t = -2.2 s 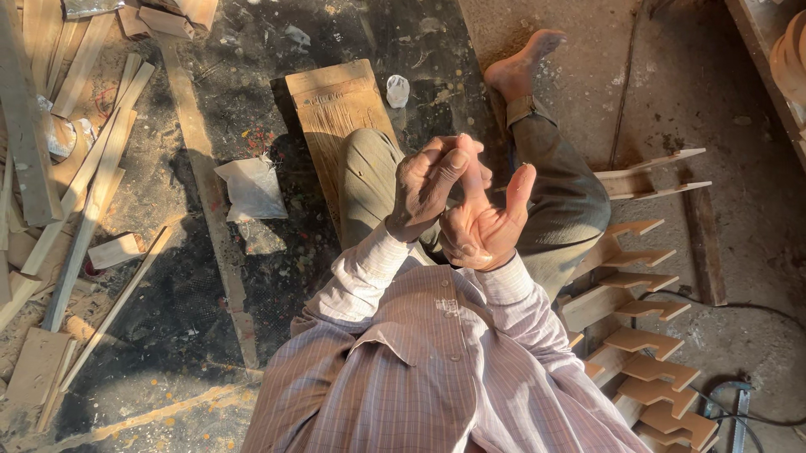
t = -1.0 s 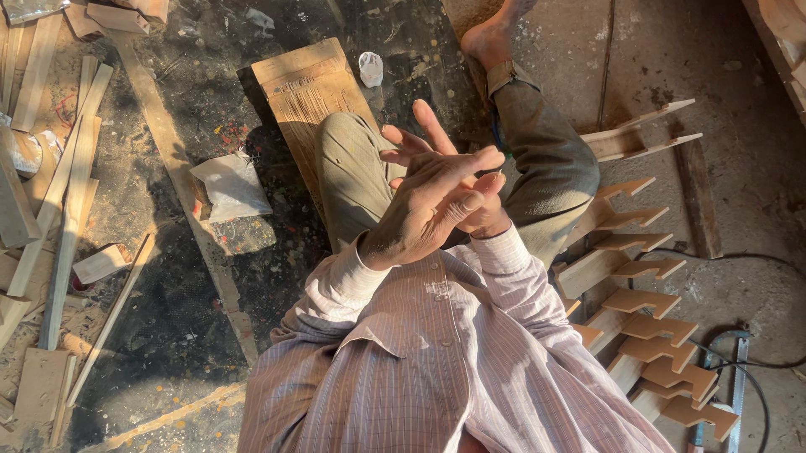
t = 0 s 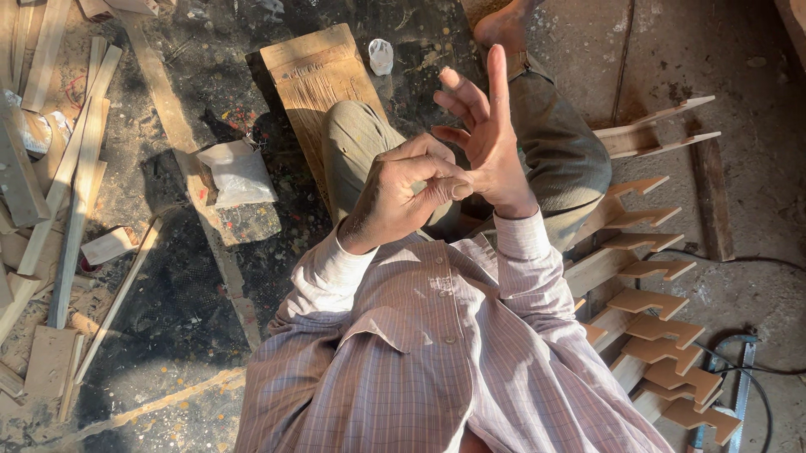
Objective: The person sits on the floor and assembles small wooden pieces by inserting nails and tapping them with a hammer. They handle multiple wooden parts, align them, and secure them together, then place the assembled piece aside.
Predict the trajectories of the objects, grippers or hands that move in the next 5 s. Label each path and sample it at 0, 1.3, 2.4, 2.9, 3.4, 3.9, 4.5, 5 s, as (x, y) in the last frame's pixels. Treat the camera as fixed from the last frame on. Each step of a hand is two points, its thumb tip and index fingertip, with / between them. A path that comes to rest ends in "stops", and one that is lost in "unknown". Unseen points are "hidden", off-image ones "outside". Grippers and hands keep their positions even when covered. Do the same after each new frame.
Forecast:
left hand: (467, 188)/(463, 177) (441, 175)/(425, 157) (451, 170)/(460, 142) (445, 166)/(452, 153) (447, 187)/(464, 155) (386, 152)/(458, 125) (459, 237)/(460, 128) (439, 225)/(460, 123)
right hand: (444, 190)/(499, 56) (465, 182)/(603, 81) (450, 156)/(581, 135) (444, 158)/(559, 151) (454, 171)/(584, 140) (471, 152)/(491, 92) (477, 132)/(440, 151) (477, 134)/(437, 147)

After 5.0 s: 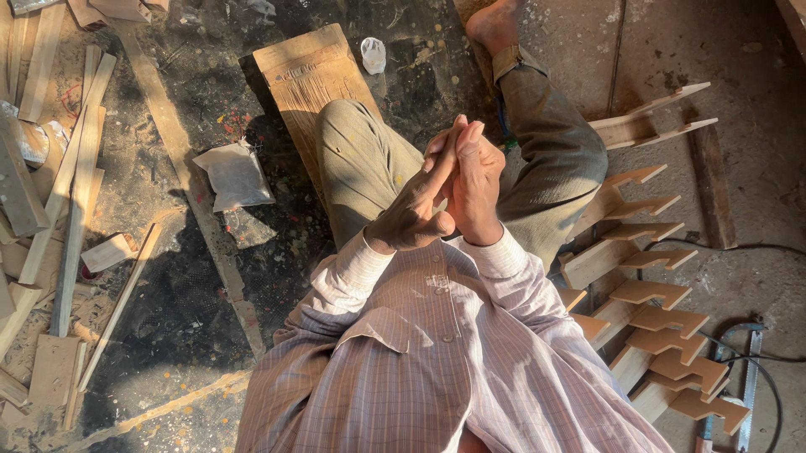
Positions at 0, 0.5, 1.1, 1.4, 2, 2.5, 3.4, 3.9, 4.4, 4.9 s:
small translucent plastic bag: (234, 176) (234, 176) (234, 176) (234, 176) (234, 176) (234, 176) (234, 176) (234, 176) (234, 176) (216, 158)
left hand: (438, 223)/(456, 119) (390, 199)/(455, 129) (433, 215)/(450, 144) (453, 224)/(462, 159) (424, 204)/(454, 157) (438, 145)/(426, 109) (409, 135)/(407, 132) (398, 146)/(382, 167) (263, 151)/(245, 153) (245, 148)/(241, 152)
right hand: (474, 129)/(434, 144) (478, 130)/(433, 133) (481, 141)/(449, 142) (484, 124)/(455, 161) (499, 124)/(458, 134) (515, 157)/(456, 111) (430, 205)/(458, 129) (409, 201)/(428, 123) (380, 172)/(392, 116) (360, 167)/(365, 119)

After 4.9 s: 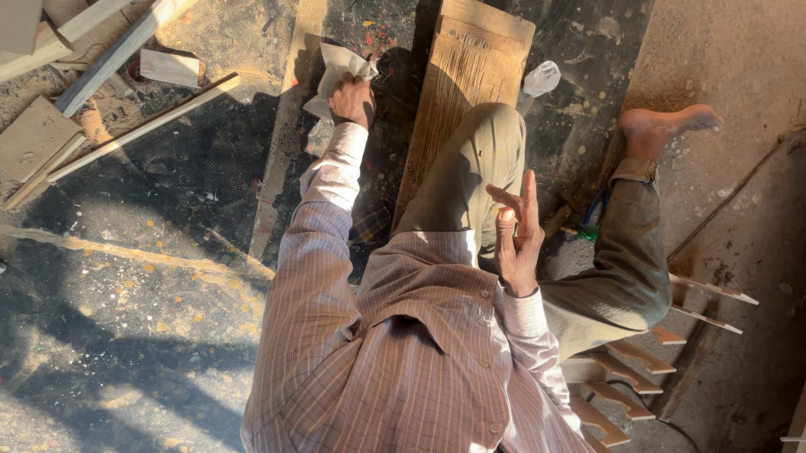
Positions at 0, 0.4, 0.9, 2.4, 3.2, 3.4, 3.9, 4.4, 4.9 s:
small translucent plastic bag: (340, 73) (334, 77) (394, 107) (508, 181) (513, 180) (513, 179) (515, 177) (523, 174) (526, 176)
left hand: (368, 81)/(361, 82) (342, 85)/(340, 81) (383, 127)/(383, 124) (370, 83)/(384, 41) (372, 83)/(366, 77) (363, 76)/(356, 71) (363, 89)/(351, 69) (398, 116)/(392, 114) (517, 191)/(537, 187)
right hand: (505, 213)/(534, 172) (476, 201)/(479, 171) (450, 167)/(431, 154) (537, 184)/(505, 168) (542, 183)/(507, 169) (543, 183)/(508, 169) (545, 186)/(507, 173) (546, 183)/(513, 166) (544, 189)/(513, 178)

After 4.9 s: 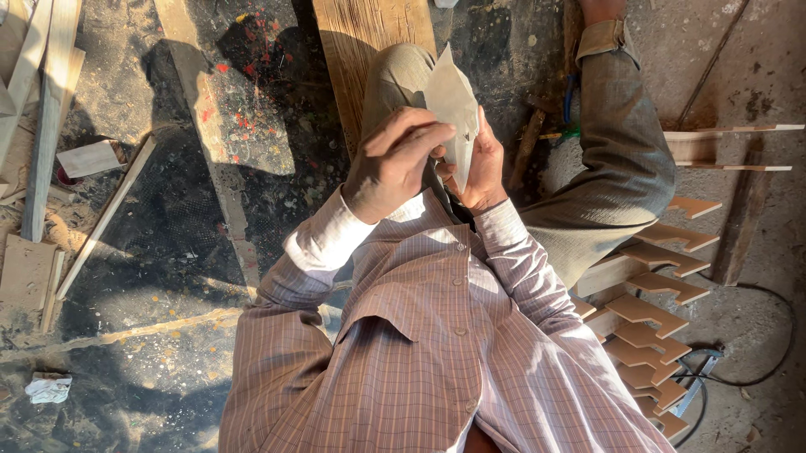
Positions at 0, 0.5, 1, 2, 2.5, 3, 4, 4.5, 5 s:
small translucent plastic bag: (453, 107) (455, 114) (467, 111) (458, 98) (454, 122) (451, 121) (427, 160) (428, 156) (418, 149)
left hand: (429, 140)/(444, 128) (461, 149)/(451, 109) (443, 133)/(414, 63) (472, 157)/(487, 111) (470, 157)/(496, 115) (459, 130)/(496, 113) (395, 125)/(387, 109) (386, 116)/(377, 104) (380, 119)/(372, 113)
right hand: (486, 109)/(447, 113) (489, 113)/(456, 97) (496, 121)/(518, 86) (490, 114)/(457, 111) (477, 117)/(458, 95) (462, 123)/(442, 119) (442, 162)/(426, 182) (476, 137)/(433, 159) (434, 151)/(445, 123)

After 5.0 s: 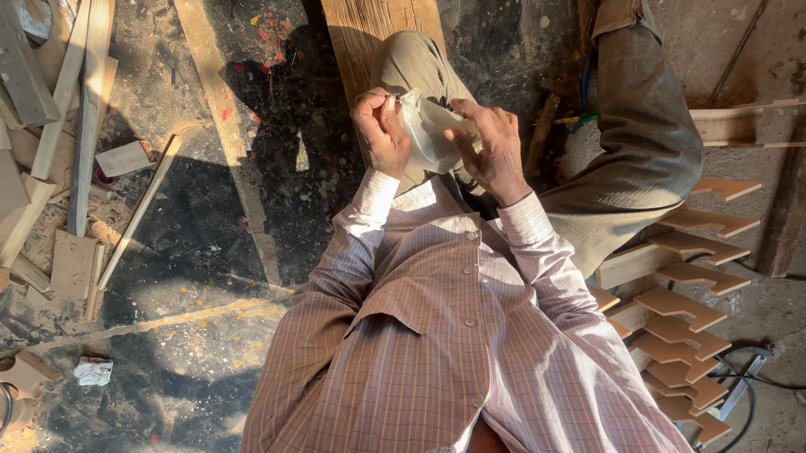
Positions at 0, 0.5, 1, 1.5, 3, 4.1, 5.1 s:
small translucent plastic bag: (431, 132) (426, 134) (433, 143) (452, 132) (457, 130) (457, 136) (415, 160)
left hand: (392, 104)/(383, 98) (393, 106)/(384, 102) (401, 117)/(393, 110) (419, 143)/(413, 131) (437, 146)/(456, 92) (436, 153)/(449, 99) (424, 178)/(396, 129)
right hand: (447, 132)/(457, 103) (438, 129)/(431, 109) (442, 140)/(438, 128) (443, 158)/(434, 147) (448, 164)/(446, 153) (456, 162)/(452, 154) (441, 174)/(443, 166)

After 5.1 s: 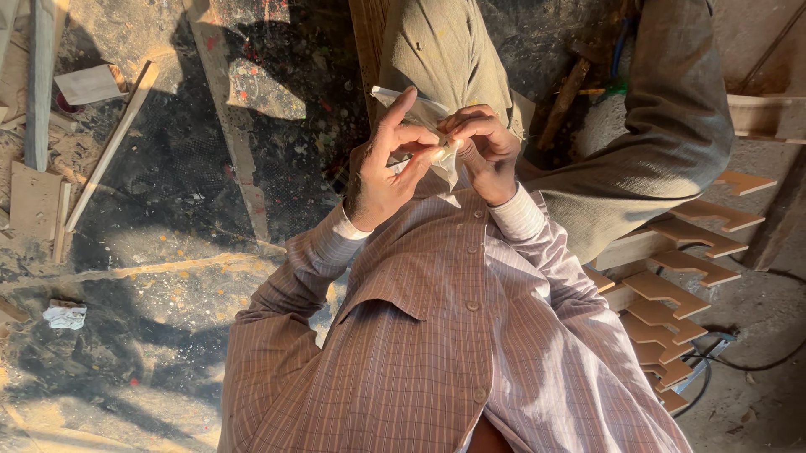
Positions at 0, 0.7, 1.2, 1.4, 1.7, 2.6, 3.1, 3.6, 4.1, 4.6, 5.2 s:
small translucent plastic bag: (426, 126) (434, 130) (441, 126) (461, 152) (459, 157) (474, 136) (473, 127) (465, 138) (453, 141) (442, 150) (415, 147)
left hand: (434, 148)/(410, 88) (439, 160)/(432, 146) (446, 162)/(459, 120) (452, 181)/(450, 119) (447, 162)/(434, 154) (444, 152)/(461, 132) (450, 163)/(466, 155) (437, 170)/(436, 168) (442, 179)/(449, 174) (403, 143)/(412, 138) outside
right hand: (452, 143)/(455, 135) (467, 146)/(469, 144) (479, 143)/(480, 139) (480, 149)/(482, 145) (484, 146)/(479, 137) (495, 152)/(496, 150) (490, 146)/(495, 146) (479, 167)/(490, 149) (470, 164)/(480, 156) (461, 167)/(466, 157) (449, 159)/(457, 152)

